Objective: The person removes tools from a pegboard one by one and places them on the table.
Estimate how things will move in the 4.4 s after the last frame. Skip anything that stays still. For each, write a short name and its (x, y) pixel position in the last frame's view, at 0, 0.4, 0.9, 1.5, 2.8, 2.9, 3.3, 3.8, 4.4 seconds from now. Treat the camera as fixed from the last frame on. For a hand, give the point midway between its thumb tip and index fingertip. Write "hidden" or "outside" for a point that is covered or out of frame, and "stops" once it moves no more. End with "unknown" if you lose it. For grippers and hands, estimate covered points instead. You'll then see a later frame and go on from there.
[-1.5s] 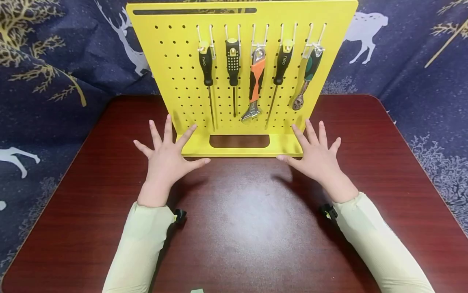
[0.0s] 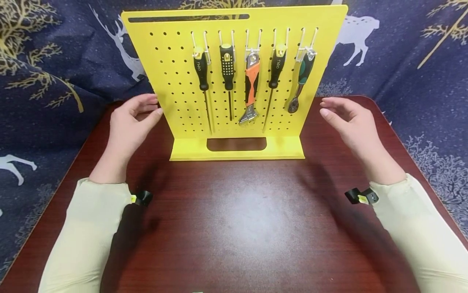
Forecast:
left hand: (157, 102) (142, 78) (138, 65) (151, 67) (156, 77) stops
right hand: (321, 105) (324, 92) (322, 84) (310, 75) (300, 76) (301, 77) (302, 79) (304, 80) (307, 80)

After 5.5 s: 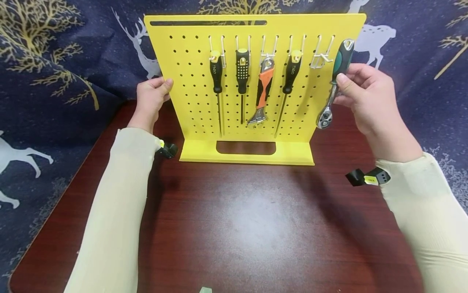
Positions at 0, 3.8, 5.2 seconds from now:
green-handled ratchet wrench: (335, 84) (329, 152) (328, 156)
right hand: (336, 72) (330, 144) unknown

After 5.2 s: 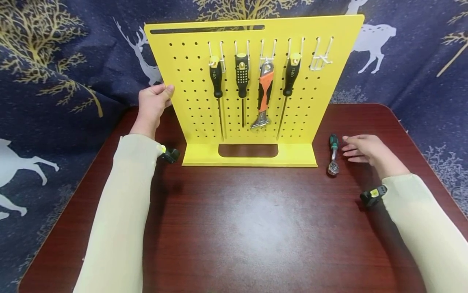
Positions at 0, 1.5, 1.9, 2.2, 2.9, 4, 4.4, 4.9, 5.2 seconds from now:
long black and yellow flathead screwdriver: (287, 94) (287, 94) (287, 94) (287, 94) (287, 96) (286, 103) (286, 103) (288, 103) (298, 106)

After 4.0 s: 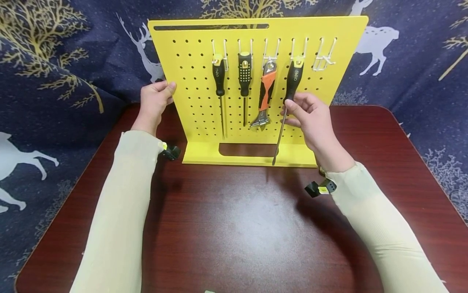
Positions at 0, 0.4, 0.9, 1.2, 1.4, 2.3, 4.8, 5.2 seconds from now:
long black and yellow flathead screwdriver: (288, 103) (289, 103) (291, 103) (300, 106) (306, 110) (344, 132) (342, 155) (342, 156)
right hand: (287, 99) (288, 98) (290, 99) (299, 102) (305, 106) (344, 129) (341, 150) (340, 152)

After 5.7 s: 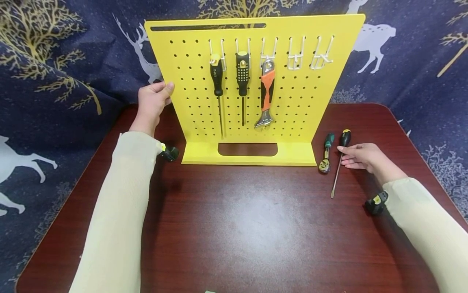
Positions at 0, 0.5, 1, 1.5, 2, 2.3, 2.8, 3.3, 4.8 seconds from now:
right hand: (338, 151) (340, 151) (341, 151) (346, 149) (357, 136) (357, 127) (333, 118) (292, 112) (265, 109)

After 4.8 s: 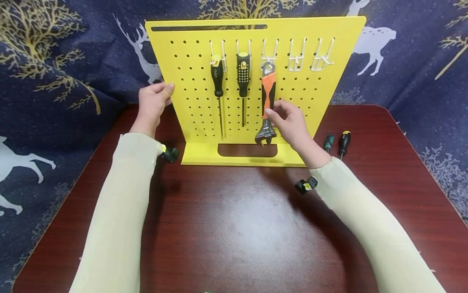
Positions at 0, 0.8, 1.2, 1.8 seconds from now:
orange and black adjustable wrench: (268, 102) (268, 110) (264, 114) (268, 111)
right hand: (265, 110) (266, 118) (262, 122) (266, 122)

